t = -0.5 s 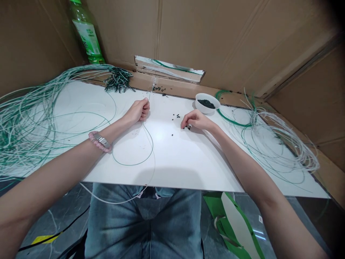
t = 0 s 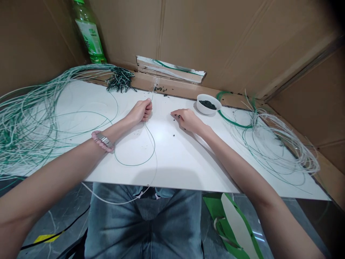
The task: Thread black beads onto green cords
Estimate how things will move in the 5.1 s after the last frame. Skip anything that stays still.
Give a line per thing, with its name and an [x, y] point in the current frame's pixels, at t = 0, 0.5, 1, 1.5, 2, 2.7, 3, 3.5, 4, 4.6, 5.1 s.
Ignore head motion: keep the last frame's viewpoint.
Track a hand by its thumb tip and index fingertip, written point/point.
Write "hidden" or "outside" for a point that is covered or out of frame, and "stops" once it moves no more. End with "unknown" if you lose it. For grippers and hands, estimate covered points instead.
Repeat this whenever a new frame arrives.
small group of black beads: [179, 119] [181, 122] [184, 125] [186, 128] stops
right hand: [172, 117]/[171, 116] [178, 135]/[170, 135] [180, 133]/[177, 136] [180, 116]/[183, 117] [180, 115]/[182, 116] [180, 116]/[181, 117] [180, 116]/[182, 117] [182, 117]/[183, 118] stops

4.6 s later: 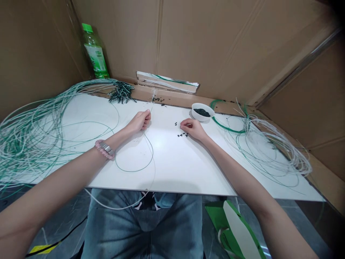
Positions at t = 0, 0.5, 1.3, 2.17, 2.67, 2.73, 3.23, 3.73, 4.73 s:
green and white cord pair: [153, 153] [152, 154] [152, 155] [153, 155] [158, 156] [158, 157] [151, 156] [175, 126] [204, 158]
left hand: [150, 110]/[145, 118] [150, 111]/[146, 118] [151, 111]/[146, 119] [151, 112]/[146, 120] [157, 112]/[153, 120] [158, 112]/[154, 121] [167, 115]/[160, 128] [116, 101]/[103, 104] [201, 148]/[202, 143]
right hand: [180, 125]/[179, 124] [179, 126]/[179, 125] [178, 129]/[178, 128] [179, 125]/[177, 120] [163, 116]/[161, 115] [159, 114]/[157, 114] [186, 98]/[177, 104] [249, 117]/[245, 125] [205, 145]/[204, 149]

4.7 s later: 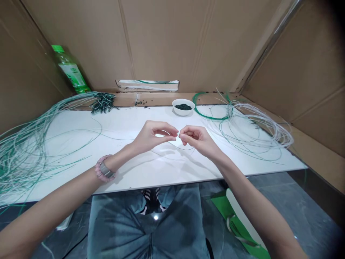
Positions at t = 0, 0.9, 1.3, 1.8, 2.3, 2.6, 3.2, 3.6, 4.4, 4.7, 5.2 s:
green and white cord pair: [181, 148] [176, 143] [176, 141] [131, 104] [76, 84] [83, 78] [83, 75] [85, 76] [87, 83] [84, 81] [91, 86]
black bead: hidden hidden [162, 132] outside outside hidden outside outside outside outside outside
left hand: [176, 140]/[177, 135] [164, 129]/[164, 129] [163, 132]/[165, 135] outside unknown
right hand: [178, 135]/[180, 140] [180, 129]/[181, 132] [182, 126]/[183, 129] outside unknown

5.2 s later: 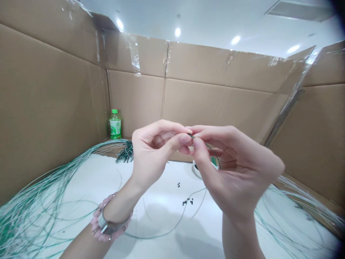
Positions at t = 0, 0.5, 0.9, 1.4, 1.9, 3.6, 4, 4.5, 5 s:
green and white cord pair: [178, 222] [178, 220] [179, 221] [178, 222] [178, 223] [191, 224] [184, 226] stops
black bead: hidden hidden hidden hidden hidden [180, 181] [181, 128] [188, 133] [190, 133]
left hand: [190, 136]/[190, 134] [191, 135]/[191, 134] [191, 136]/[191, 135] [188, 132]/[194, 131] [188, 132]/[190, 137] [186, 171]/[184, 175] [185, 129]/[182, 127] [192, 134]/[189, 132] [192, 135]/[191, 133]
right hand: [192, 147]/[191, 141] [194, 147]/[193, 139] [195, 147]/[192, 141] [194, 141]/[190, 135] [194, 139]/[194, 143] [211, 140]/[210, 147] [197, 135]/[198, 139] [197, 139]/[193, 140] [196, 139]/[192, 141]

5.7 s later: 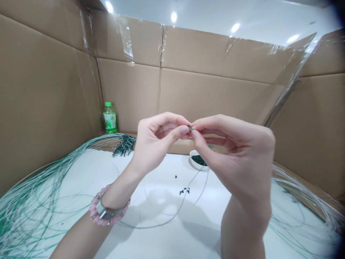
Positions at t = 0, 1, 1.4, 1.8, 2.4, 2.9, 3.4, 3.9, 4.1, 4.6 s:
green and white cord pair: [177, 214] [178, 216] [184, 225] [185, 227] [193, 228] [197, 227] [197, 228] [205, 235] [207, 232] [210, 231]
black bead: [176, 176] [176, 176] [176, 176] [176, 176] [176, 176] [178, 176] [180, 164] hidden hidden hidden
left hand: [192, 126]/[192, 127] [192, 132]/[193, 131] [188, 129]/[190, 131] [187, 128]/[185, 133] [184, 141]/[184, 145] [174, 176]/[175, 179] [180, 165]/[179, 168] [186, 124]/[172, 126] [193, 128]/[174, 131] [196, 131]/[175, 132]
right hand: [196, 136]/[193, 141] [197, 135]/[192, 145] [197, 130]/[192, 136] [196, 137]/[193, 143] [201, 135]/[199, 141] [204, 127]/[204, 136] [203, 128]/[201, 135] [194, 136]/[188, 142] [192, 138]/[187, 144] [195, 140]/[190, 145]

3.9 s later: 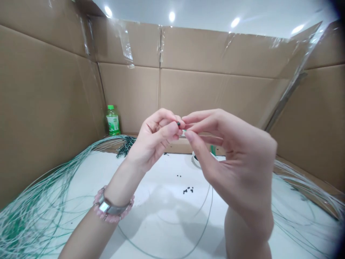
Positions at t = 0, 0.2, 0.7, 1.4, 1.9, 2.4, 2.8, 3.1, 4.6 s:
green and white cord pair: [205, 230] [207, 228] [209, 227] [198, 224] [186, 193] [184, 197] [184, 196] [188, 199] [198, 215]
black bead: hidden hidden hidden [181, 118] [178, 112] [174, 114] [171, 111] [175, 114] hidden
left hand: [185, 123]/[172, 125] [191, 126]/[174, 131] [194, 129]/[175, 131] [189, 132]/[180, 128] [184, 126]/[185, 120] [179, 129]/[185, 121] [180, 125]/[184, 122] [181, 130]/[187, 125] [185, 132]/[190, 133]
right hand: [193, 135]/[187, 141] [191, 137]/[186, 143] [194, 138]/[189, 144] [191, 139]/[188, 139] [186, 129]/[185, 131] [185, 126]/[183, 126] [185, 127]/[180, 118] [186, 132]/[180, 123] [189, 135]/[187, 138]

